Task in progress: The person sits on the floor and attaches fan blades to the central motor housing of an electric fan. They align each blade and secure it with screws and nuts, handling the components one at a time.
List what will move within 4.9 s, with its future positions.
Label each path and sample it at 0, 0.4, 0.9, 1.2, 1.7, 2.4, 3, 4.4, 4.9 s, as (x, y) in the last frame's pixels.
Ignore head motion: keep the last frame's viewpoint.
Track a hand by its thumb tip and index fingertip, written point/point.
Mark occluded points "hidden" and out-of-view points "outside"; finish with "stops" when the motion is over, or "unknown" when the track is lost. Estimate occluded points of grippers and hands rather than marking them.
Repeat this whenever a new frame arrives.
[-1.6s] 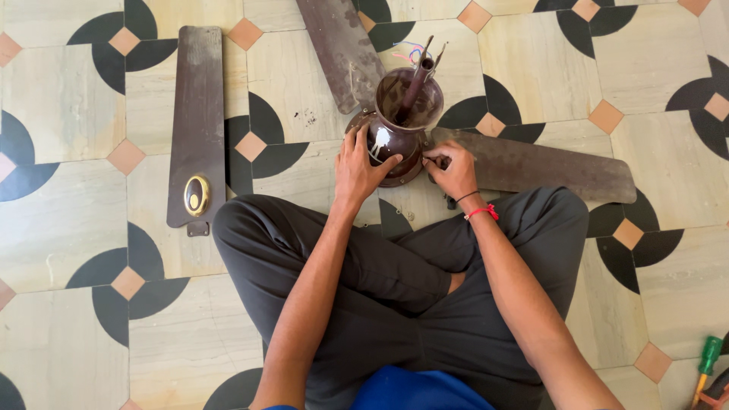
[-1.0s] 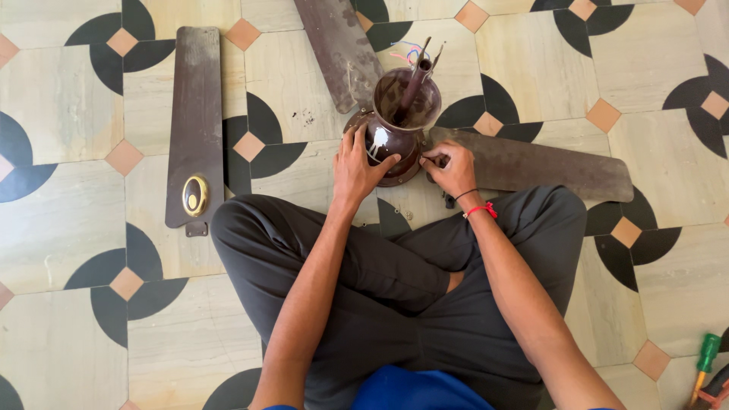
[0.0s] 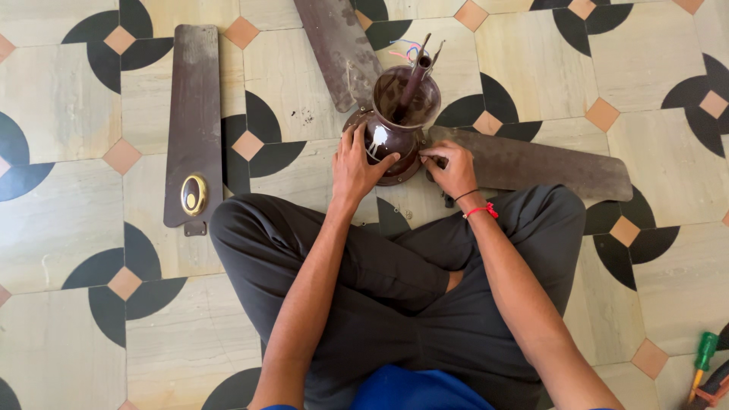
left hand: (397, 158)/(360, 122) (397, 158)/(360, 122) (397, 157)/(360, 123) (401, 162)/(359, 123) (399, 163)/(356, 125) (392, 154)/(354, 122) (386, 148)/(353, 121) (361, 153)/(350, 150) (360, 150)/(348, 132)
right hand: (424, 159)/(422, 151) (424, 159)/(422, 151) (425, 159)/(424, 153) (417, 167)/(424, 164) (404, 179)/(414, 179) (409, 179)/(418, 174) (405, 176)/(416, 161) (404, 172)/(399, 185) (403, 165)/(397, 176)

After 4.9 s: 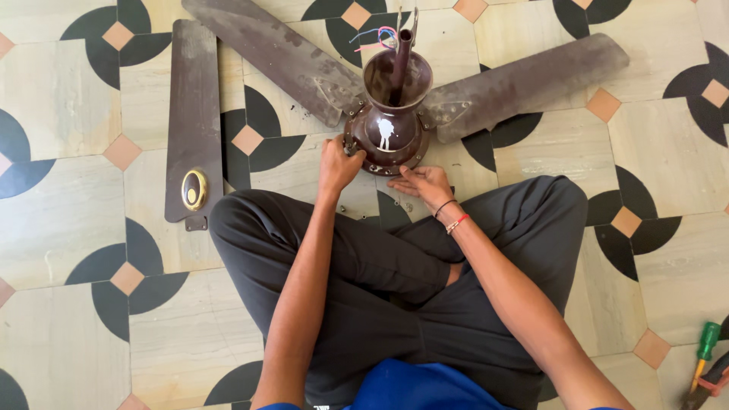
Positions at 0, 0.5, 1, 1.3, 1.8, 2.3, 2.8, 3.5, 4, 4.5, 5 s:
brown fan motor housing with two attached blades: (390, 131) (387, 95) (382, 76) (383, 78) (383, 84) stops
brown fan blade with gold oval ornament: (194, 123) (194, 123) (194, 123) (194, 123) (194, 123) (194, 123) (178, 126) (176, 149) (126, 262) (284, 340) (565, 323)
left hand: (361, 152)/(348, 135) (367, 130)/(347, 106) (365, 123)/(348, 106) (366, 125)/(347, 108) (363, 128)/(343, 107) (273, 145)/(260, 130) (203, 200)/(133, 180) (203, 219)/(129, 207) (160, 341)/(149, 319) outside/(248, 327) (362, 371)/(399, 281)
right hand: (403, 166)/(398, 178) (401, 131)/(393, 142) (402, 110)/(394, 120) (407, 109)/(401, 118) (416, 123)/(413, 132) (422, 168)/(417, 171) (404, 181)/(402, 183) (400, 186)/(399, 188) (397, 183)/(395, 184) (382, 292)/(353, 247) (505, 266)/(447, 250)

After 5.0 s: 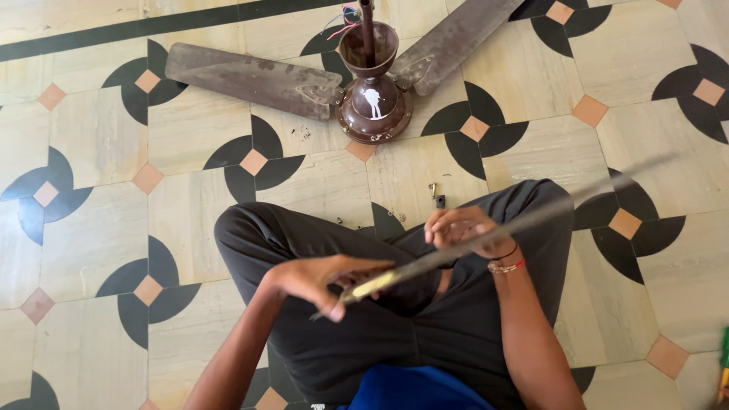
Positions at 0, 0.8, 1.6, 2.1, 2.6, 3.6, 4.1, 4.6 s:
brown fan motor housing with two attached blades: (374, 102) (374, 102) (380, 102) (380, 104) (381, 107) (379, 118) stops
brown fan blade with gold oval ornament: (490, 237) (530, 149) (534, 152) (534, 154) (545, 151) (557, 148) (551, 145) (550, 143)
left hand: (340, 318)/(390, 261) (353, 39)/(346, 28) (380, 40)/(369, 38) (380, 47)/(365, 54) (375, 53)/(360, 66) (373, 75)/(358, 86) (365, 75)/(351, 88) (365, 77)/(350, 95)
right hand: (481, 233)/(430, 227) (513, 158)/(506, 158) (514, 156)/(510, 156) (515, 156)/(507, 157) (523, 153)/(518, 154) (530, 143)/(528, 145) (537, 142)/(533, 143) (531, 141)/(527, 142)

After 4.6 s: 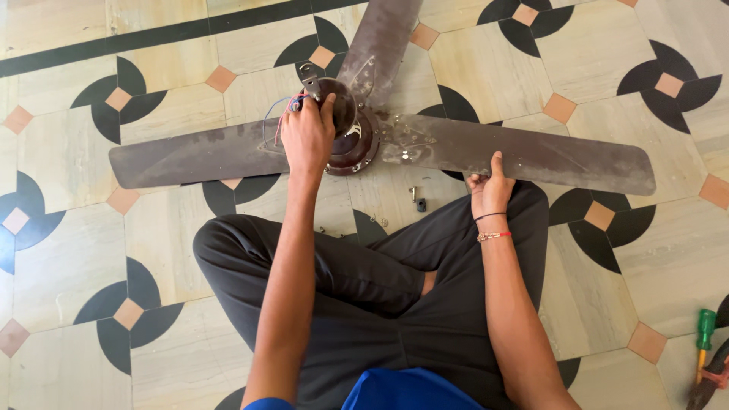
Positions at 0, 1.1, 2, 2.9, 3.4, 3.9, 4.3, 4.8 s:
brown fan motor housing with two attached blades: (346, 138) (345, 140) (352, 143) (353, 149) (361, 170) (363, 170) (363, 171) (364, 163)
brown fan blade with gold oval ornament: (516, 153) (520, 151) (516, 153) (527, 154) (531, 154) (535, 159) stops
left hand: (332, 97)/(318, 115) (313, 124)/(308, 107) (351, 125)/(348, 113) (350, 126)/(338, 123) (358, 150)/(344, 152) (365, 167)/(338, 139) (353, 218)/(336, 144) (377, 206)/(331, 148)
right hand: (499, 153)/(495, 153) (497, 151)/(495, 152) (500, 154)/(495, 155) (505, 156)/(502, 155) (505, 155)/(501, 151) (516, 158)/(511, 153) stops

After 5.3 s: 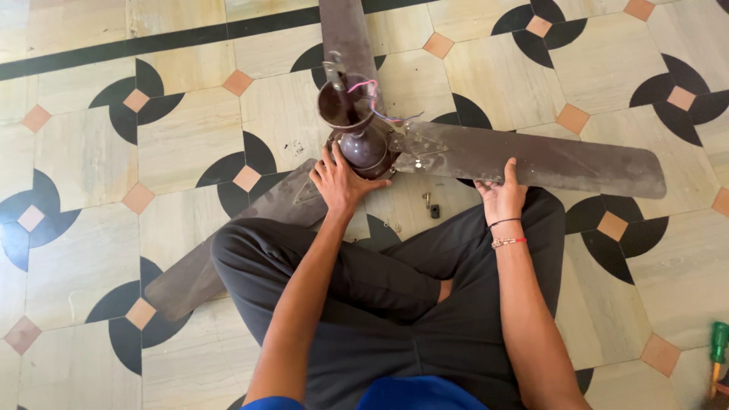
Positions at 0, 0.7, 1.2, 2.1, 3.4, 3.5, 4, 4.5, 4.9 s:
brown fan motor housing with two attached blades: (363, 147) (357, 138) stops
brown fan blade with gold oval ornament: (527, 159) (517, 160) (496, 166) (493, 159) stops
left hand: (387, 185)/(331, 143) (384, 174)/(324, 140) (383, 167)/(322, 139) (368, 176)/(330, 143) stops
right hand: (512, 159)/(503, 159) (501, 158)/(491, 168) (484, 163)/(484, 170) (496, 168)/(482, 172) (394, 240)/(385, 228) (396, 239)/(388, 231) (399, 235)/(394, 231) (402, 229)/(395, 228) (408, 231)/(403, 221)

